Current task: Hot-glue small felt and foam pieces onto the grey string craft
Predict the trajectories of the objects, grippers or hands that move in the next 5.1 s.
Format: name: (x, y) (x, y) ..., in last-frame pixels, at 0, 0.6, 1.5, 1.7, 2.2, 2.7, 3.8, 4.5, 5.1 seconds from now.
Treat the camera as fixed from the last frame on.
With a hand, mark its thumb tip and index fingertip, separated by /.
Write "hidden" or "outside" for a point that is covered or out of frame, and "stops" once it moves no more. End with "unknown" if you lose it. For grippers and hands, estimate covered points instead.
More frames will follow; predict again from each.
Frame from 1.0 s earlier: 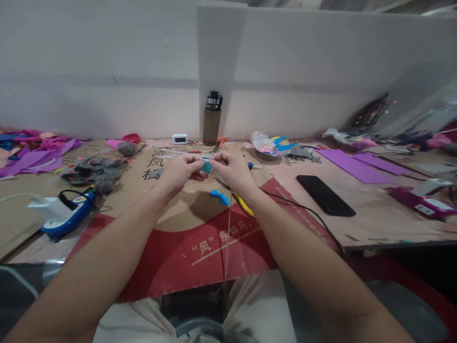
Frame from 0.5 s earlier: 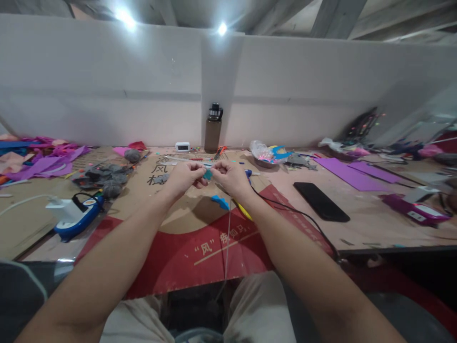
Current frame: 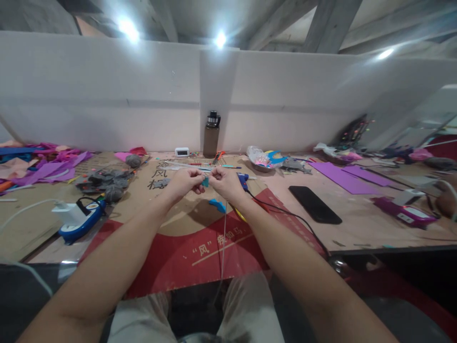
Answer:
grey string craft with teal piece: (206, 181) (206, 182) (204, 174) (204, 172) (196, 162) (195, 161) (190, 162) stops
blue hot glue gun: (243, 178) (243, 178) (243, 178) (243, 178) (233, 176) (240, 162) (214, 159) stops
left hand: (207, 178)/(206, 181) (208, 180)/(207, 182) (205, 172)/(203, 171) (204, 171)/(201, 170) (195, 162)/(192, 161) stops
right hand: (209, 178)/(211, 181) (210, 179)/(210, 181) (211, 171)/(211, 176) (209, 172)/(209, 179) (233, 173)/(240, 176) (236, 169)/(235, 167) (215, 174)/(213, 165) stops

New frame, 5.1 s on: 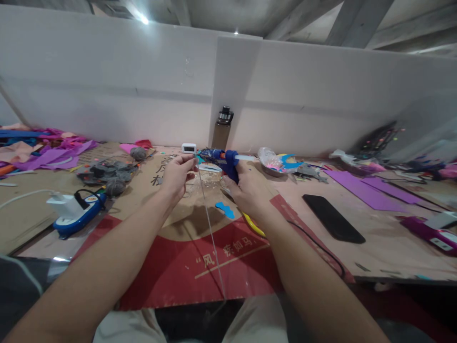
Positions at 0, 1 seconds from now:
grey string craft with teal piece: (199, 160) (208, 164)

